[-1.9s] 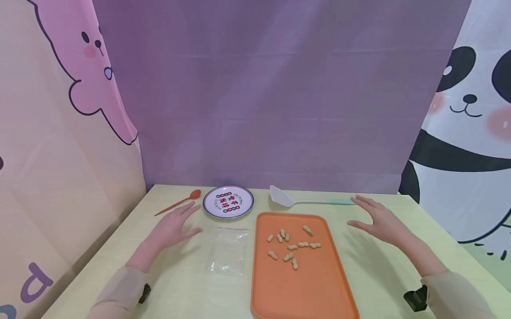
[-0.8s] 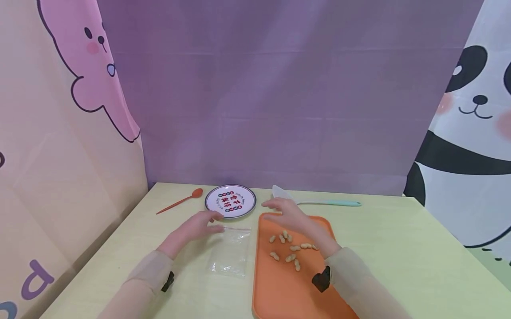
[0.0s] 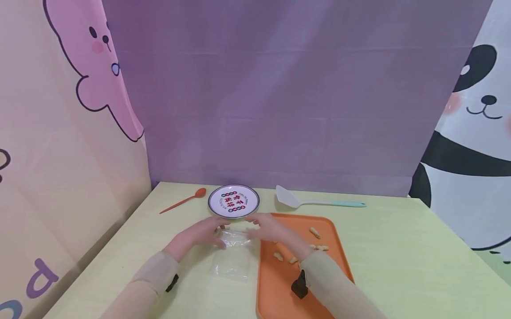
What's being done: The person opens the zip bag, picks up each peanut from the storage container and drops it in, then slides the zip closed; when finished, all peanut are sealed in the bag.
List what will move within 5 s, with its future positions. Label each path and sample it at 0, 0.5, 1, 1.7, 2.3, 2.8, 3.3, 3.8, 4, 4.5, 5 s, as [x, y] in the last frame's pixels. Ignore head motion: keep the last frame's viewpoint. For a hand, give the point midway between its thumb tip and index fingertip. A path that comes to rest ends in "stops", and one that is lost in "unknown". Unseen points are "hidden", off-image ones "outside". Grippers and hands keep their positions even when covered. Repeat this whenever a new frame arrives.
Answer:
clear zip bag: [232, 253] [234, 247] [232, 246] [234, 239] [234, 237] [235, 237] [235, 235] [235, 235] [235, 236] [237, 230] [237, 230]
left hand: [240, 232] [237, 227] [240, 220] [248, 221] [251, 218] [250, 222] [245, 222] [245, 217] [242, 218] [255, 216] [256, 220]

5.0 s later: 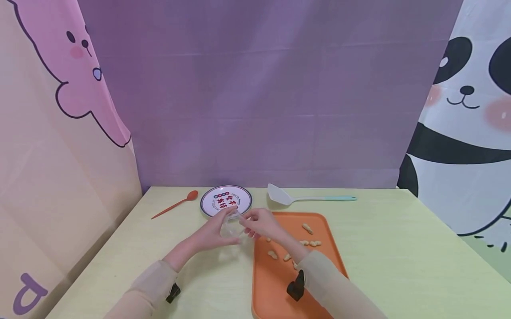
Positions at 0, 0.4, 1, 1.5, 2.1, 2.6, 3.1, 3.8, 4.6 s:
peanut in shell: [307, 229] [307, 229] [307, 229] [307, 229] [307, 229] [305, 231] [305, 233] [302, 227] [257, 226]
right hand: [251, 220] [256, 218] [287, 213] [311, 218] [316, 227] [315, 227] [314, 231] [311, 226] [268, 225]

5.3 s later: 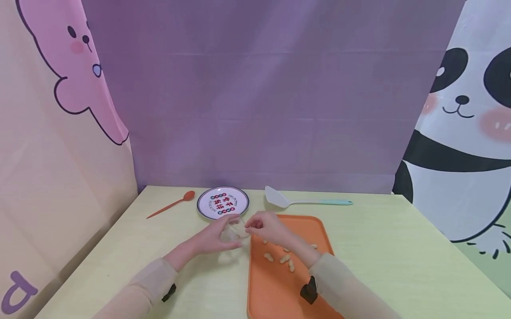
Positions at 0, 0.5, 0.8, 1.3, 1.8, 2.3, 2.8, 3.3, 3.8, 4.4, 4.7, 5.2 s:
peanut in shell: [313, 246] [313, 246] [313, 246] [313, 246] [313, 246] [311, 246] [309, 250] [309, 250] [309, 251] [294, 230] [277, 225] [252, 227]

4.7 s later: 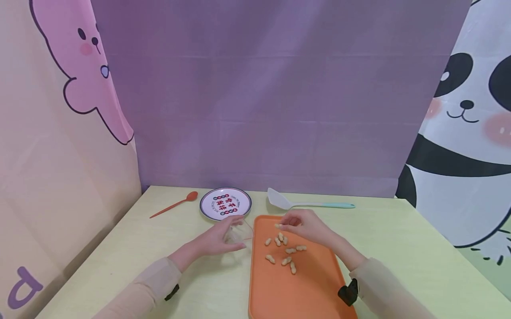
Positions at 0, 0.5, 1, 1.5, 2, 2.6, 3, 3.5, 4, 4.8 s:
peanut in shell: [279, 226] [254, 228] [246, 233] hidden hidden hidden hidden hidden hidden hidden
right hand: [287, 225] [264, 228] [259, 230] [260, 229] unknown

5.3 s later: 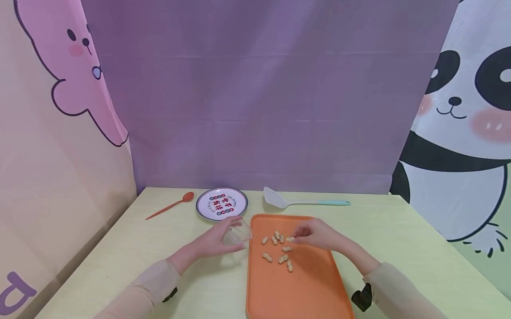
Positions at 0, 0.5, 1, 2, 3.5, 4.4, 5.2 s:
peanut in shell: [291, 239] [267, 235] [249, 232] hidden hidden hidden hidden
peanut in shell: [287, 249] [287, 249] [287, 249] [287, 249] [284, 250] [285, 249] [268, 228]
right hand: [300, 239] [277, 234] [260, 231] [270, 230] [291, 246] [294, 246] [276, 228]

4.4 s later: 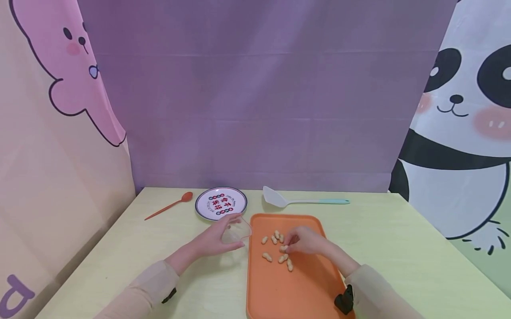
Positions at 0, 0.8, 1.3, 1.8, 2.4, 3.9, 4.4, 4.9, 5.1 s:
peanut in shell: [284, 248] [268, 227] [250, 228] [244, 231] hidden hidden hidden hidden hidden
right hand: [294, 245] [275, 227] [260, 227] [259, 228] [268, 226] [289, 240] [290, 239] [292, 243] [292, 243]

